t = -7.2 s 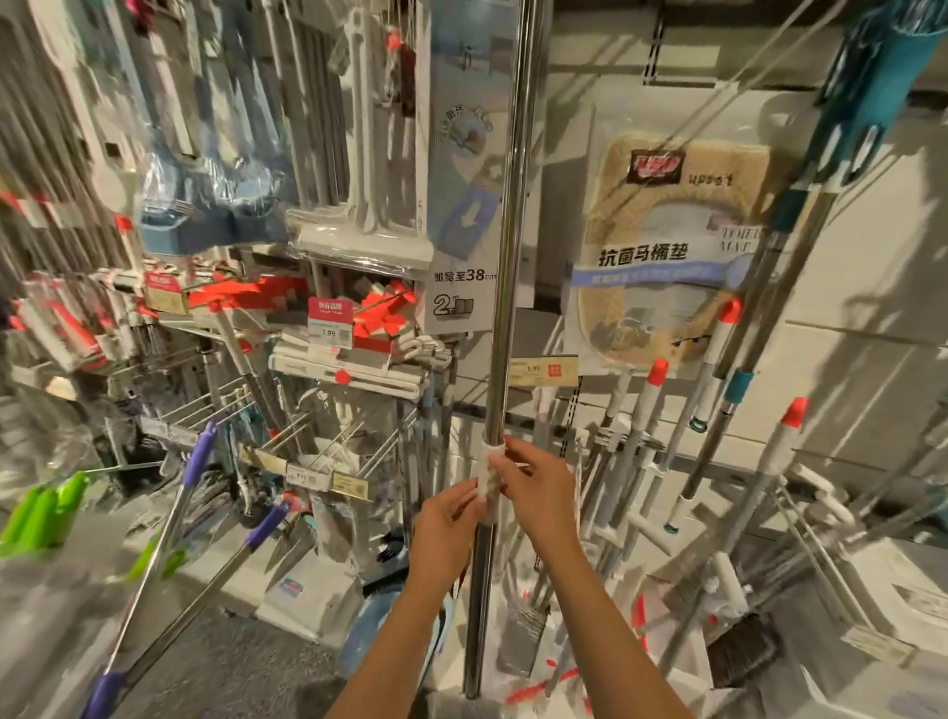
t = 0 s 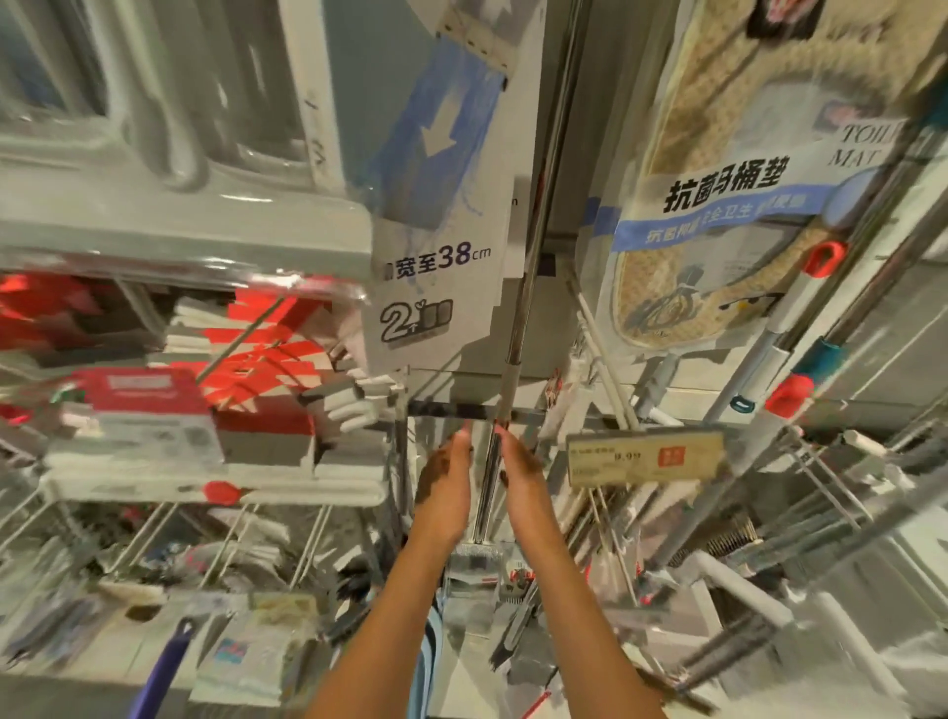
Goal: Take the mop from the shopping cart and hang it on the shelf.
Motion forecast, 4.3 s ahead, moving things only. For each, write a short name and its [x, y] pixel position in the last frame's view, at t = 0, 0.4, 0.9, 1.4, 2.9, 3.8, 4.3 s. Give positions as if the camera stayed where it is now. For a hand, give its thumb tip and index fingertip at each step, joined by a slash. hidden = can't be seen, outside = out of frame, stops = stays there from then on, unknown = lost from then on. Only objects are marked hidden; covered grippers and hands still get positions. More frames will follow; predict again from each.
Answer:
left hand: [465, 429]/[479, 424] [440, 594]/[425, 534] outside unknown
right hand: [498, 418]/[498, 413] [477, 583]/[484, 520] outside unknown

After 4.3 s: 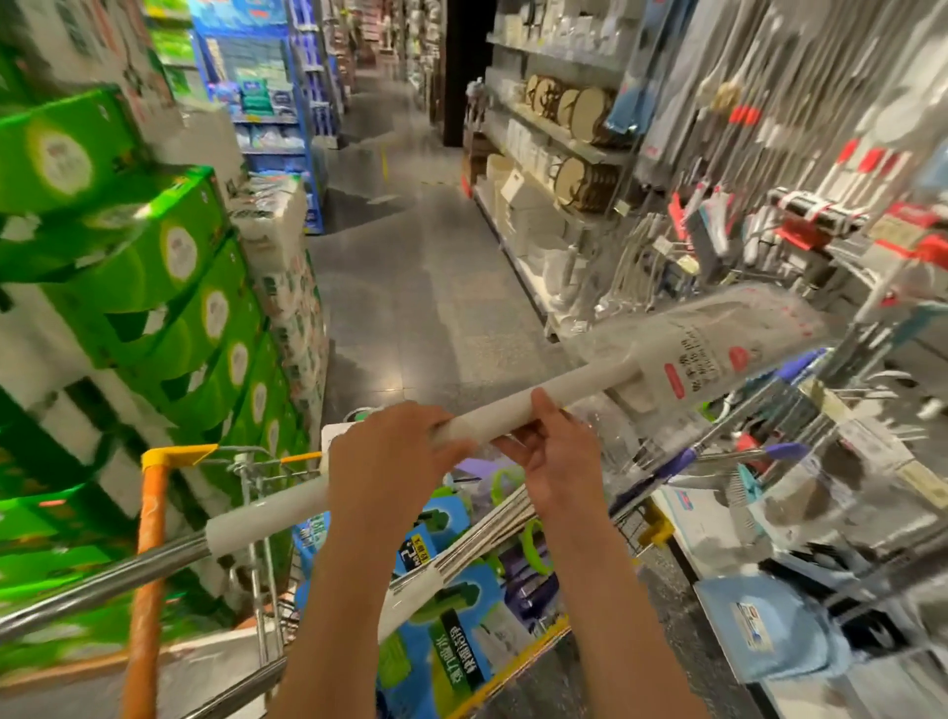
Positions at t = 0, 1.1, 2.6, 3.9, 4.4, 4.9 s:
steel-handled mop with wrapped head: [304, 501] [848, 666] outside outside outside outside
left hand: [473, 430]/[455, 421] outside outside outside outside outside
right hand: [528, 396]/[521, 397] outside outside outside outside outside

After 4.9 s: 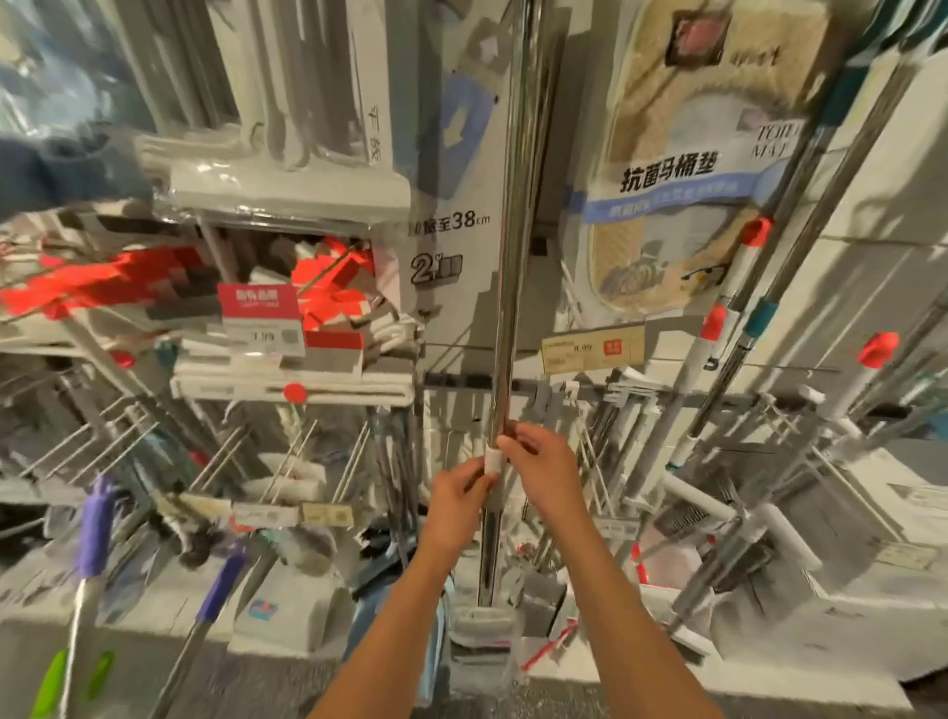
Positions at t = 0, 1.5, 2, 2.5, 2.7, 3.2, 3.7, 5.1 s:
steel-handled mop with wrapped head: [498, 437] [508, 390] [503, 416] [505, 397] [504, 391] [505, 403] [505, 403] hidden
left hand: [490, 470]/[495, 487] [500, 395]/[512, 392] [493, 413]/[501, 411] [495, 393]/[500, 391] [492, 380]/[503, 382] [472, 373]/[490, 381] [455, 421]/[453, 413] unknown
right hand: [500, 439]/[493, 434] [510, 365]/[505, 375] [507, 407]/[510, 420] [512, 363]/[510, 360] [510, 356]/[507, 357] [511, 382]/[515, 404] [486, 411]/[490, 398] unknown

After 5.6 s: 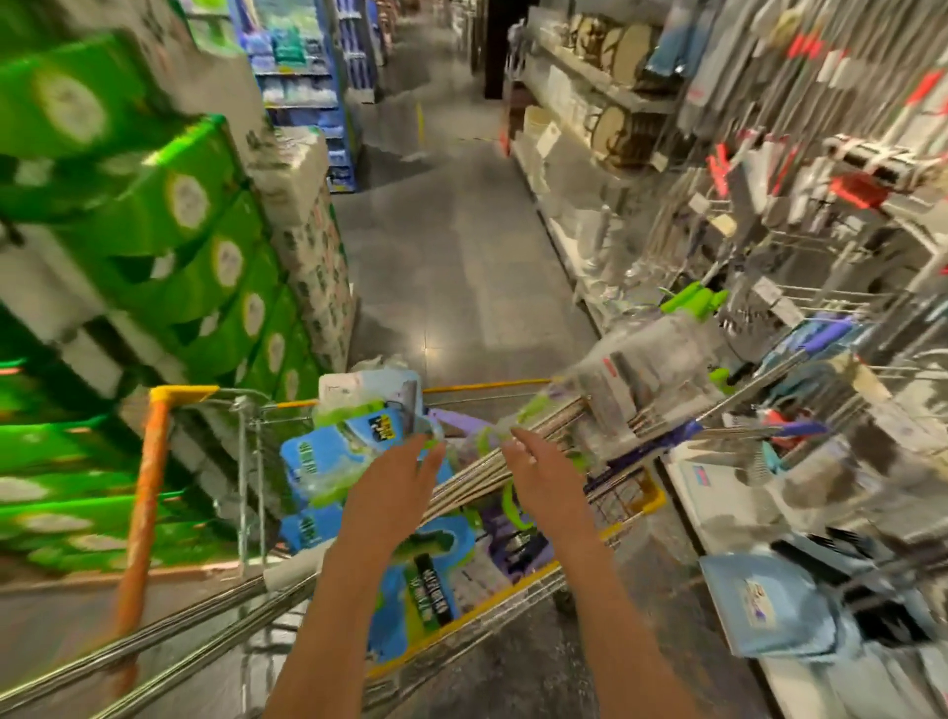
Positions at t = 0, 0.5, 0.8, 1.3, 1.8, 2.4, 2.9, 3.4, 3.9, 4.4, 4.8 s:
steel-handled mop with wrapped head: [348, 544] [376, 535] [373, 508] [359, 460] [292, 423] [128, 423] [161, 414] [416, 388] [719, 514] outside outside
left hand: [440, 447]/[427, 433] [401, 533]/[398, 505] [393, 504]/[386, 498] [376, 461]/[373, 450] [280, 401]/[280, 393] [59, 418]/[104, 413] [94, 400]/[149, 397] [409, 376]/[432, 384] [778, 533]/[796, 546] outside outside
right hand: [504, 438]/[507, 426] [434, 489]/[439, 466] [424, 484]/[431, 464] [414, 446]/[430, 425] [350, 406]/[364, 388] [211, 396]/[230, 395] [218, 389]/[281, 372] [522, 444]/[525, 430] [912, 665]/[865, 628] outside outside

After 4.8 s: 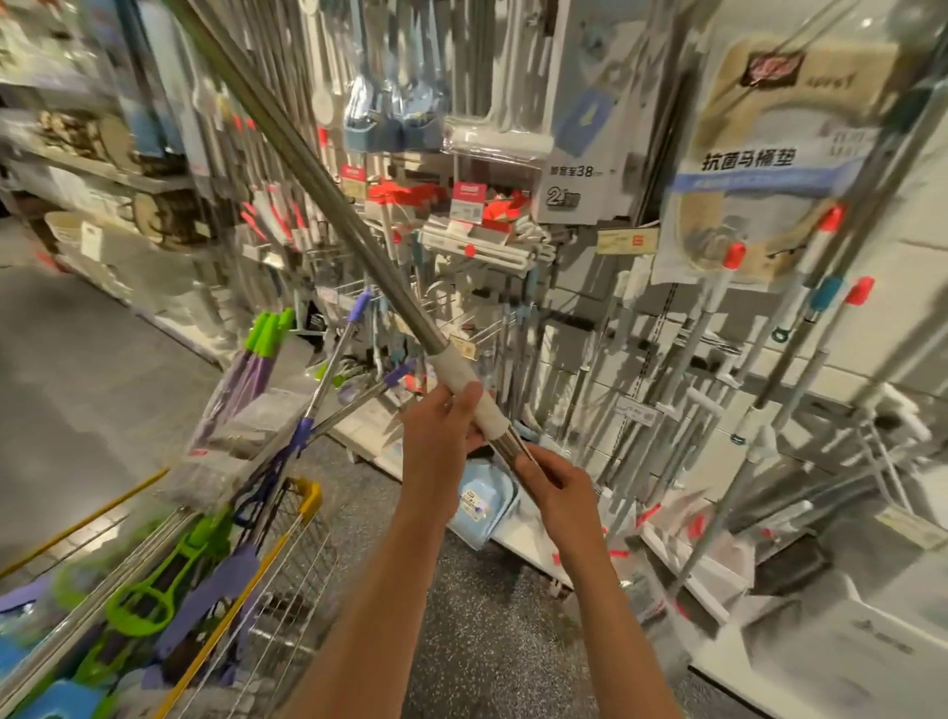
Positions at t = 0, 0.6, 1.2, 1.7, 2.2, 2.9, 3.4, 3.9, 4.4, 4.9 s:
steel-handled mop with wrapped head: [462, 383] [514, 314] [550, 288] [591, 283] [577, 281] [595, 292] [597, 309] [599, 306] [598, 314] [595, 329]
left hand: [476, 384]/[489, 385] [512, 310]/[509, 329] [551, 287]/[553, 289] [590, 285]/[597, 285] [577, 277]/[585, 266] [591, 294]/[597, 288] [589, 315]/[592, 306] [597, 304]/[597, 307] [597, 312]/[601, 306] [592, 329]/[598, 328]
right hand: [514, 456]/[508, 442] [516, 375]/[516, 360] [548, 328]/[549, 321] [581, 314]/[580, 301] [570, 307]/[572, 299] [587, 312]/[586, 310] [590, 321]/[596, 325] [595, 321]/[594, 322] [592, 332]/[593, 332] [585, 339]/[594, 339]

